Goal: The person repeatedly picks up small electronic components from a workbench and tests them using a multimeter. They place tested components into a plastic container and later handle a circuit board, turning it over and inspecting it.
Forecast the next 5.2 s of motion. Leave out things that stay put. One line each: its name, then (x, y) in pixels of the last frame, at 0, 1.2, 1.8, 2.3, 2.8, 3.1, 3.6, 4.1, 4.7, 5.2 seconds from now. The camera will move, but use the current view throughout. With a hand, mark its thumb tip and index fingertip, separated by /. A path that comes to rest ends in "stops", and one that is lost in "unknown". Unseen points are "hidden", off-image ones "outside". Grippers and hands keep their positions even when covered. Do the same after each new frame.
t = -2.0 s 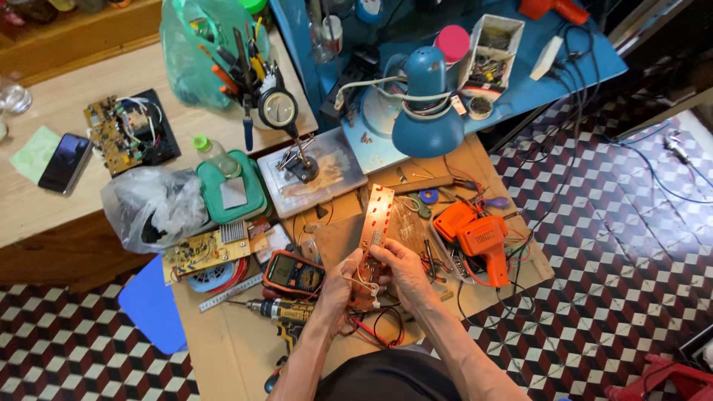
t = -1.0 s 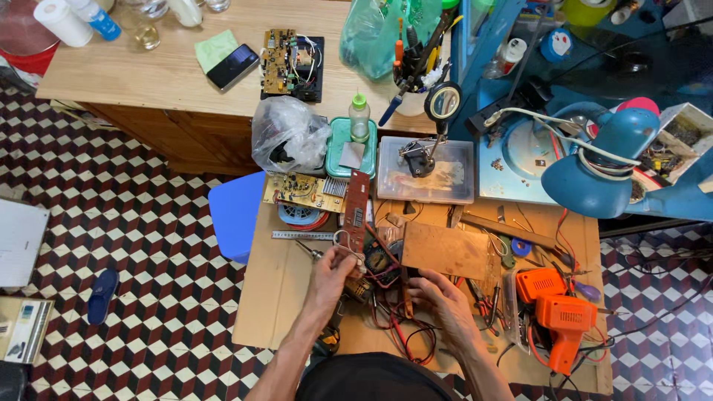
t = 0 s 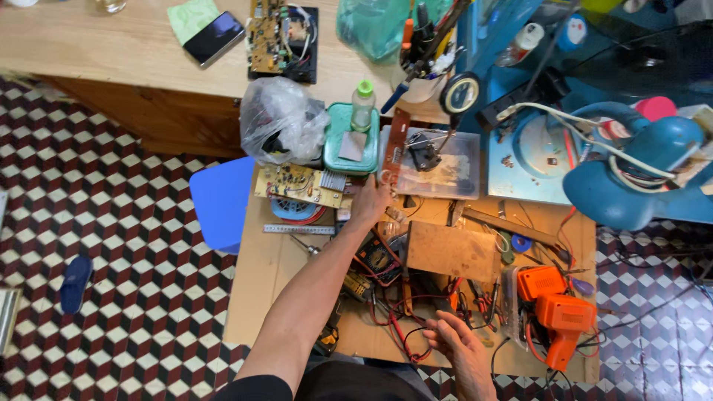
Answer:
long reddish-brown display circuit board: (393, 154) (367, 161) stops
yellow circuit board with silver heatsink: (303, 185) (302, 180) (275, 205) (299, 269) (290, 306) (282, 336) (264, 354) (235, 321) (248, 273) (258, 271)
left hand: (387, 181)/(374, 176) (287, 188)/(281, 183) (248, 215)/(253, 213) (258, 278)/(265, 266) (279, 345)/(281, 303) (276, 363)/(280, 327) (258, 377)/(263, 340) (219, 325)/(238, 306) (232, 285)/(251, 272) (243, 283)/(261, 272)
right hand: (445, 321)/(442, 316) (387, 296)/(378, 304) (361, 269)/(351, 272) (348, 267)/(340, 262) (338, 313)/(327, 299) (324, 358)/(328, 326) (311, 377)/(317, 340) (276, 341)/(281, 315) (254, 298)/(283, 282) (267, 290)/(294, 276)

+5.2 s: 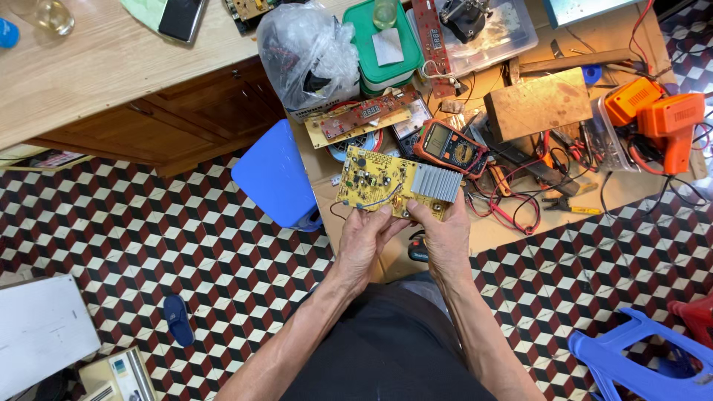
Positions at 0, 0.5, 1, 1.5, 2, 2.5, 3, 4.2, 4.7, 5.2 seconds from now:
yellow circuit board with silver heatsink: (398, 186) (401, 192) (397, 193) (403, 196) (403, 193) (402, 191) (400, 194) (408, 199) (405, 197) (397, 214)
left hand: (386, 207)/(394, 193) (385, 205)/(399, 199) (381, 212)/(392, 202) (387, 215)/(399, 206) (388, 211)/(401, 203) (387, 210)/(399, 200) (384, 207)/(395, 200) (395, 222)/(406, 221) (390, 219)/(401, 216) (374, 210)/(392, 208)
right hand: (412, 203)/(428, 181) (422, 204)/(422, 186) (409, 216)/(411, 201) (413, 216)/(414, 205) (414, 219)/(415, 203) (412, 204)/(414, 195) (408, 226)/(417, 225) (390, 198)/(398, 185) (395, 192)/(400, 180) (407, 180)/(410, 174)

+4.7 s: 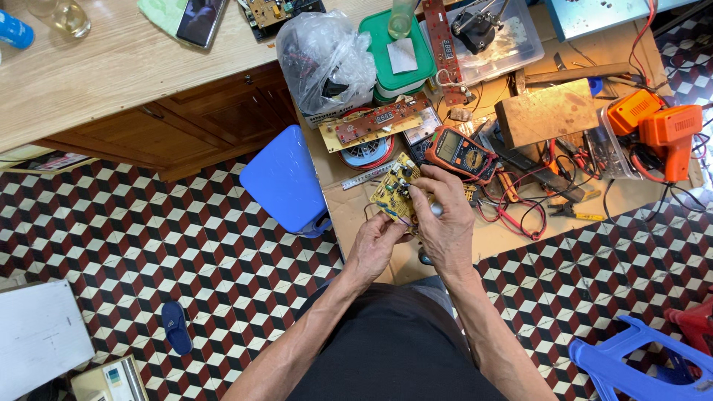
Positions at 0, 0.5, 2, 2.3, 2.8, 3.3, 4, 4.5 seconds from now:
yellow circuit board with silver heatsink: (419, 198) (411, 215) (411, 217) (411, 215) (411, 215) (413, 224) (394, 233) (391, 237)
left hand: (403, 220)/(413, 218) (388, 211)/(404, 210) (390, 206)/(403, 205) (394, 213)/(401, 197) (393, 215)/(395, 206) (395, 218)/(400, 219) (382, 216)/(388, 216) (377, 218)/(392, 218)
right hand: (413, 191)/(417, 181) (423, 181)/(425, 176) (433, 181)/(433, 172) (436, 180)/(434, 166) (432, 190)/(433, 169) (431, 188)/(432, 176) (402, 195)/(404, 184) (414, 182)/(405, 173)

